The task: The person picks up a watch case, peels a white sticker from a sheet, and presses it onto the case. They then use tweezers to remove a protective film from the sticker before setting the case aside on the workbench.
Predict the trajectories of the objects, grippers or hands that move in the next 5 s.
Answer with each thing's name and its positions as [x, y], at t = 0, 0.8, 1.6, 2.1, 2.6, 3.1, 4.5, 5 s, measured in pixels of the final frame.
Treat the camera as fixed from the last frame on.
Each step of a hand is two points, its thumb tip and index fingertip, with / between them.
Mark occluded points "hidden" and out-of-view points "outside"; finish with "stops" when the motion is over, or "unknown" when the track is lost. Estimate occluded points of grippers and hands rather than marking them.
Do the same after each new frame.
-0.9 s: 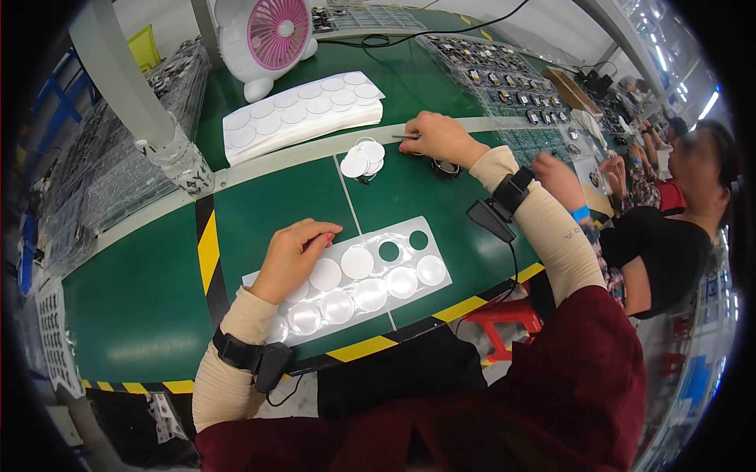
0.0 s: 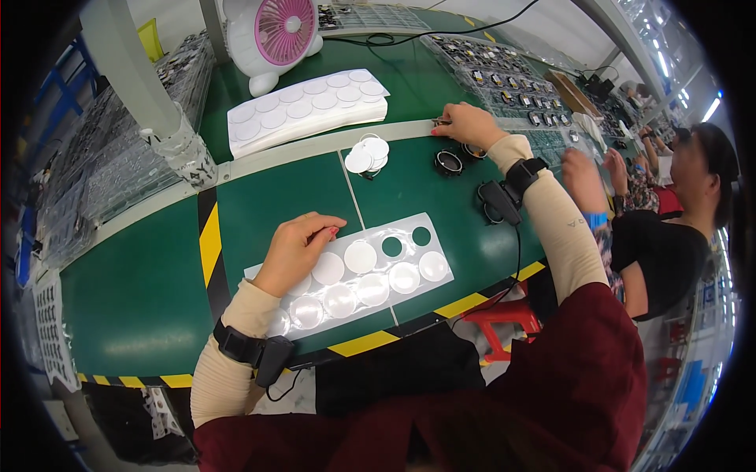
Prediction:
metal tweezers: [442, 122] [446, 153] [491, 156] [498, 208] [496, 216] [514, 208] [510, 217] [492, 223]
bunch of black rings: [487, 201] [487, 201] [487, 201] [478, 200] [478, 208] [487, 212] [499, 218] [490, 221]
stack of black watch cases: [448, 163] [446, 159] [493, 159] stops
right hand: [436, 132]/[448, 117] [442, 177]/[454, 154] [484, 172]/[499, 155] [495, 219]/[501, 201] [492, 233]/[499, 221] [502, 220]/[511, 217] [502, 224]/[514, 218] [490, 237]/[502, 227]

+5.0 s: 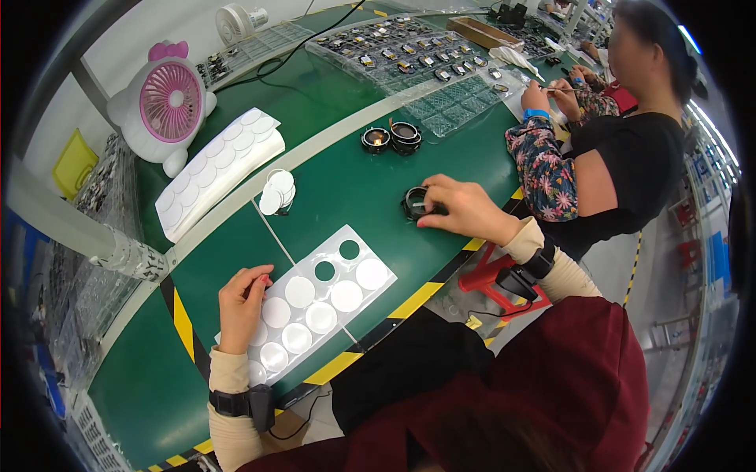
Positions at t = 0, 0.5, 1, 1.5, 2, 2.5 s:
metal tweezers: [425, 204] [315, 230] [238, 257] [337, 268] [314, 219] [328, 207]
bunch of black rings: [419, 204] [309, 225] [224, 271] stops
left hand: [263, 280]/[270, 270] [224, 266]/[228, 252] [166, 271]/[168, 259] [316, 326]/[300, 313] [301, 332]/[284, 317] [294, 339]/[275, 319]
right hand: [427, 220]/[436, 204] [317, 249]/[323, 226] [246, 267]/[243, 245] [343, 273]/[336, 259] [314, 230]/[306, 208] [309, 311]/[271, 303]

